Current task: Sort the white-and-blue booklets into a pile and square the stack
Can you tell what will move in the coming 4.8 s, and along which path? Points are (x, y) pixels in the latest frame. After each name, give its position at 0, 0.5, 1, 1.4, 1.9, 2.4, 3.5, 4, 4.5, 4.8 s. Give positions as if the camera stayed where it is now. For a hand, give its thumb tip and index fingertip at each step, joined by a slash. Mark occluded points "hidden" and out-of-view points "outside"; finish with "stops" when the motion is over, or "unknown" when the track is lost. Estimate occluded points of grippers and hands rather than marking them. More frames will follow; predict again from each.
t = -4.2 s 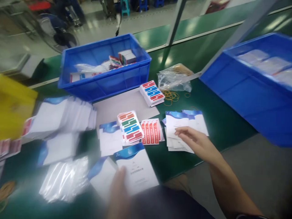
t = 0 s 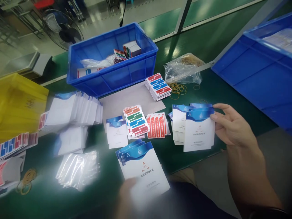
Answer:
white-and-blue booklet set: hidden hidden hidden hidden (157, 176) hidden (185, 127) hidden hidden hidden
right hand: (207, 112)/(208, 108) (166, 149)/(165, 150) (163, 157)/(165, 158) (162, 155)/(158, 140) (162, 158)/(156, 150) unknown

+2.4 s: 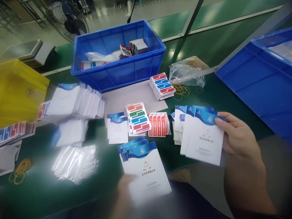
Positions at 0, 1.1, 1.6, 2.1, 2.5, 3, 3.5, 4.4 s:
fanned bunch of white-and-blue booklets: (145, 170) (150, 170) (149, 170) (147, 169) (148, 168) (144, 171) (150, 169) (145, 168)
white-and-blue booklet set: hidden hidden hidden hidden (157, 173) (177, 160) (188, 123) hidden
left hand: (134, 171)/(141, 158) (142, 174)/(143, 161) unknown

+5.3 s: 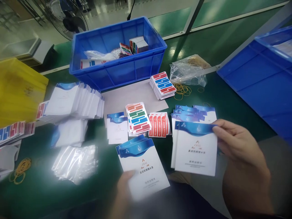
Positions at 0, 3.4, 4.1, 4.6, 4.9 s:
fanned bunch of white-and-blue booklets: (143, 168) (126, 172) (113, 176) (187, 166) (164, 153)
left hand: (136, 167)/(147, 168) (127, 189)/(121, 176) (115, 191)/(113, 181) (172, 171)/(170, 166) (163, 158)/(161, 155)
right hand: (210, 126)/(209, 130) (161, 173)/(154, 163) (151, 173)/(142, 149) (208, 156)/(198, 152) (232, 142)/(218, 139)

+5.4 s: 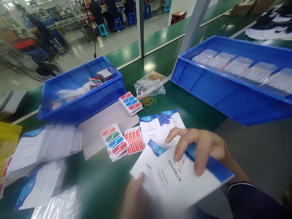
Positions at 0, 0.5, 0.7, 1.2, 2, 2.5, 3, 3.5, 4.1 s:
fanned bunch of white-and-blue booklets: (148, 167) (153, 166) (149, 164) (149, 162) (147, 155) (156, 137) hidden hidden hidden
pile of white-and-blue booklets: (161, 127) (161, 127) (161, 127) (161, 127) (161, 127) (161, 127) (165, 144) (169, 162) (172, 165)
left hand: (142, 171)/(148, 168) (143, 175)/(147, 169) (144, 172)/(145, 165) (142, 174)/(144, 172) (134, 166)/(137, 159) (165, 186)/(170, 179) unknown
right hand: (199, 165)/(196, 174) (162, 140)/(150, 138) (157, 149)/(151, 145) (156, 149)/(159, 150) (158, 136)/(159, 138) (151, 125)/(146, 114) (157, 138)/(153, 122) (174, 131)/(173, 128) (184, 134)/(184, 135)

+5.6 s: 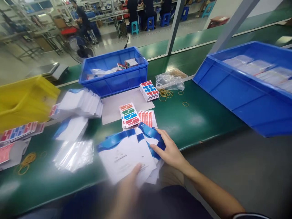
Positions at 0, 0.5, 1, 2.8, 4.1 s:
pile of white-and-blue booklets: (131, 155) (96, 157) (89, 144) (109, 137) (107, 140)
right hand: (151, 143)/(153, 128) (121, 144)/(122, 128) (108, 143)/(108, 141) (129, 138)/(124, 125) (124, 141)/(126, 125)

